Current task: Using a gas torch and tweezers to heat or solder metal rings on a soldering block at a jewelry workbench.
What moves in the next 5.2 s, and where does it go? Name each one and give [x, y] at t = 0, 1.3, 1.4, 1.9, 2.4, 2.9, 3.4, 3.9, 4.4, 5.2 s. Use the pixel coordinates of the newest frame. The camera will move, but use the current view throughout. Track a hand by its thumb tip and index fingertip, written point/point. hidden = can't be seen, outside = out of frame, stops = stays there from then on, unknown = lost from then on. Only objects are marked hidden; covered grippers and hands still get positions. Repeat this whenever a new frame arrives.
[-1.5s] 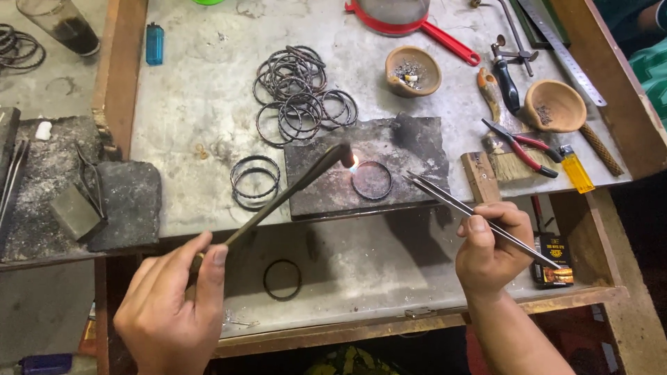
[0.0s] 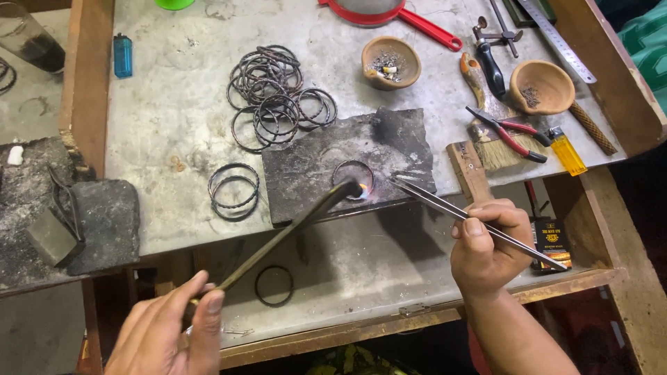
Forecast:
gas torch: [276, 242] [278, 199] [278, 198] [277, 197] [251, 217] [275, 201] [260, 237] [255, 237] [113, 219] [232, 233]
long metal tweezers: [477, 223] [483, 223] [483, 222] [482, 223] [483, 222] [483, 222] [481, 221] [450, 229] [416, 226] [468, 199]
small dark metal ring: [352, 180] [352, 180] [352, 180] [352, 180] [352, 180] [352, 180] [352, 180] [352, 180] [350, 181] [367, 166]
left hand: [218, 297]/[207, 275] [230, 238]/[213, 231] [230, 241]/[213, 233] [223, 239]/[208, 232] [197, 266]/[188, 256] [220, 242]/[205, 236] [205, 286]/[195, 270] [197, 288]/[186, 271] [67, 321]/[68, 301] [165, 299]/[161, 277]
right hand: [473, 221]/[476, 218] [479, 221]/[481, 217] [479, 220]/[480, 217] [478, 220]/[480, 217] [478, 220]/[480, 217] [480, 220]/[482, 217] [477, 220]/[478, 217] [439, 227]/[440, 221] [402, 228]/[404, 218] [459, 192]/[459, 189]

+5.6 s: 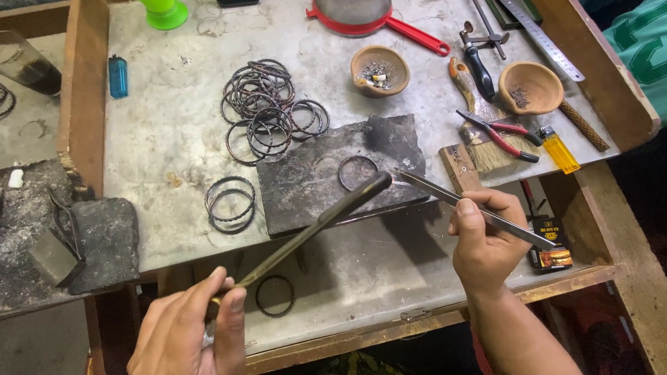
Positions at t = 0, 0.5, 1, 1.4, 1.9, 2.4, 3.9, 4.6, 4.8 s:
gas torch: [298, 241] [287, 199] [264, 213] [266, 240] [256, 235] [282, 240] [306, 200] [274, 200] [265, 211]
long metal tweezers: [474, 209] [479, 213] [478, 214] [479, 215] [480, 215] [483, 216] [494, 217] stops
left hand: [238, 288]/[223, 269] [233, 246]/[216, 239] [211, 264]/[193, 256] [211, 296]/[195, 278] [201, 293]/[187, 278] [227, 288]/[215, 273] [254, 239]/[238, 231] [222, 242]/[208, 238] [211, 259]/[197, 252]
right hand: [467, 200]/[467, 197] [473, 207]/[471, 205] [473, 207]/[472, 206] [475, 207]/[472, 205] [477, 207]/[475, 205] [480, 208]/[478, 205] [490, 208]/[489, 206] stops

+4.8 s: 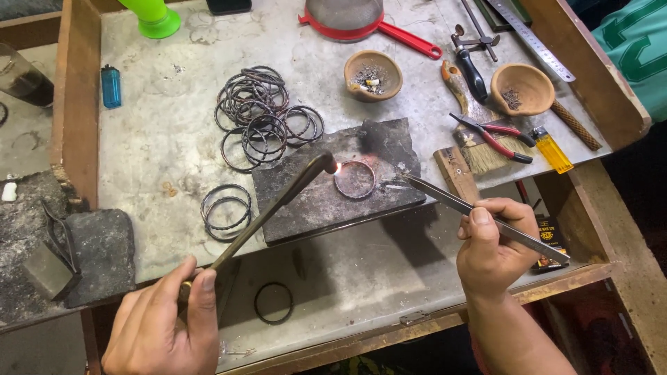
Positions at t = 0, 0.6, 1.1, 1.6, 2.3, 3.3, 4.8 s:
gas torch: [261, 219] [259, 241] [258, 211] [295, 216] [167, 245] [25, 271] [207, 258]
long metal tweezers: [486, 219] [485, 217] [485, 217] [492, 217] [458, 202] [343, 94] [434, 190]
left hand: [207, 270]/[193, 263] [203, 296]/[190, 279] [206, 256]/[193, 250] [247, 257]/[228, 247] [116, 337]/[109, 306] outside/[52, 360] [146, 329]/[141, 310]
right hand: [482, 210]/[481, 209] [483, 209]/[482, 209] [484, 209]/[482, 208] [489, 208]/[487, 206] [446, 200]/[451, 192] [319, 96]/[326, 90] [414, 195]/[416, 178]

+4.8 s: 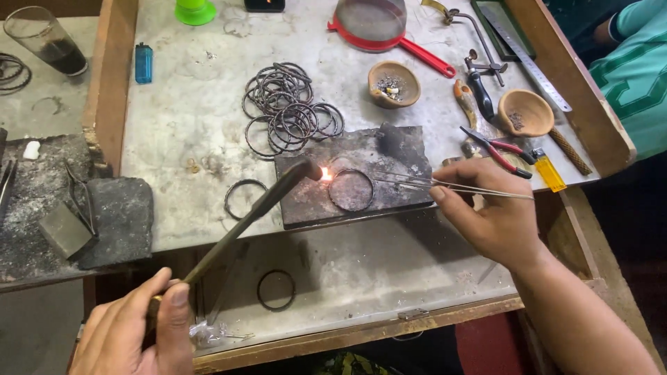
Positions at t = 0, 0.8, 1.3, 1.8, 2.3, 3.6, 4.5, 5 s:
gas torch: [238, 230] [261, 215] [264, 209] [289, 205] [285, 202] [307, 220] [295, 247] [264, 260]
long metal tweezers: [454, 186] [442, 179] [477, 213] [480, 213] [486, 213] [489, 212] stops
left hand: [181, 287]/[170, 273] [203, 267]/[190, 256] [210, 255]/[195, 249] [241, 246]/[223, 238] [237, 244]/[219, 236] [259, 258]/[241, 248] [246, 294]/[228, 276] [203, 314]/[189, 303]
right hand: [436, 189]/[438, 175] [425, 174]/[428, 170] [469, 210]/[470, 206] [475, 209]/[474, 206] [483, 209]/[480, 205] [485, 207]/[484, 205] stops

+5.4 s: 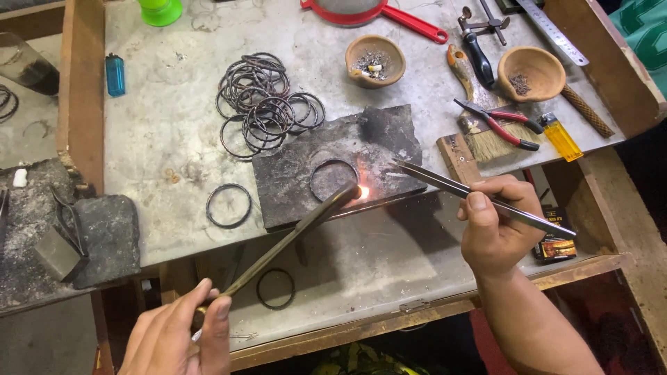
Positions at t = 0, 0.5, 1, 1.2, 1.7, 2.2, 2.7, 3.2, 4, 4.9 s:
gas torch: [279, 245] [232, 268] [226, 275] [229, 273] [224, 269] [217, 263] [220, 263] [216, 241] [215, 238] [222, 250]
long metal tweezers: [484, 198] [478, 197] [462, 206] [456, 209] [453, 213] [452, 211] [455, 209] [456, 208] [459, 208] [464, 209]
left hand: [224, 304]/[209, 283] [177, 334]/[165, 317] [172, 337]/[164, 324] [175, 340]/[168, 322] [159, 339]/[160, 318] [162, 334]/[164, 310] [167, 322]/[161, 307] [166, 294]/[156, 286] [162, 292]/[156, 288] [167, 308]/[161, 295]
right hand: [479, 195]/[478, 191] [475, 194]/[476, 192] [457, 204]/[458, 198] [450, 210]/[451, 203] [448, 211]/[449, 206] [452, 211]/[454, 206] [453, 209]/[456, 204] [455, 209]/[458, 204] stops

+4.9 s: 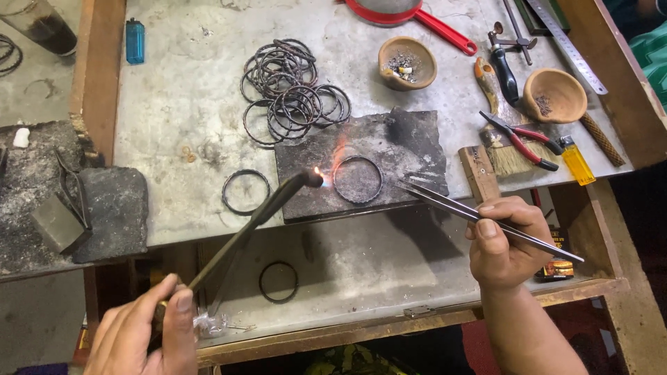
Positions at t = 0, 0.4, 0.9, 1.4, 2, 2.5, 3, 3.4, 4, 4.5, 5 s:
gas torch: [242, 236] [259, 204] [299, 203] [263, 203] [134, 229] [148, 223] [259, 229] [221, 214] [325, 199] [309, 188] [322, 217]
long metal tweezers: [492, 221] [493, 220] [496, 221] [495, 220] [423, 225] [456, 188] [481, 211] [478, 224] [475, 240] [476, 238] [489, 239]
large dark metal ring: [357, 180] [357, 180] [357, 180] [357, 180] [357, 182] [345, 173] [370, 174] stops
left hand: [184, 290]/[175, 276] [208, 251]/[191, 245] [248, 243]/[231, 232] [210, 254]/[193, 245] [89, 316]/[83, 300] [94, 320]/[93, 297] [199, 287]/[188, 267] [161, 286]/[150, 274] [272, 240]/[250, 231] [256, 232]/[238, 225] [271, 255]/[251, 244]
right hand: [488, 221]/[487, 215] [489, 219]/[489, 215] [494, 219]/[493, 215] [492, 220]/[491, 214] [408, 226]/[409, 214] [451, 186]/[445, 184] [472, 208]/[474, 199] [472, 221]/[470, 216] [468, 237]/[466, 233] [471, 236]/[470, 231] [482, 235]/[481, 231]

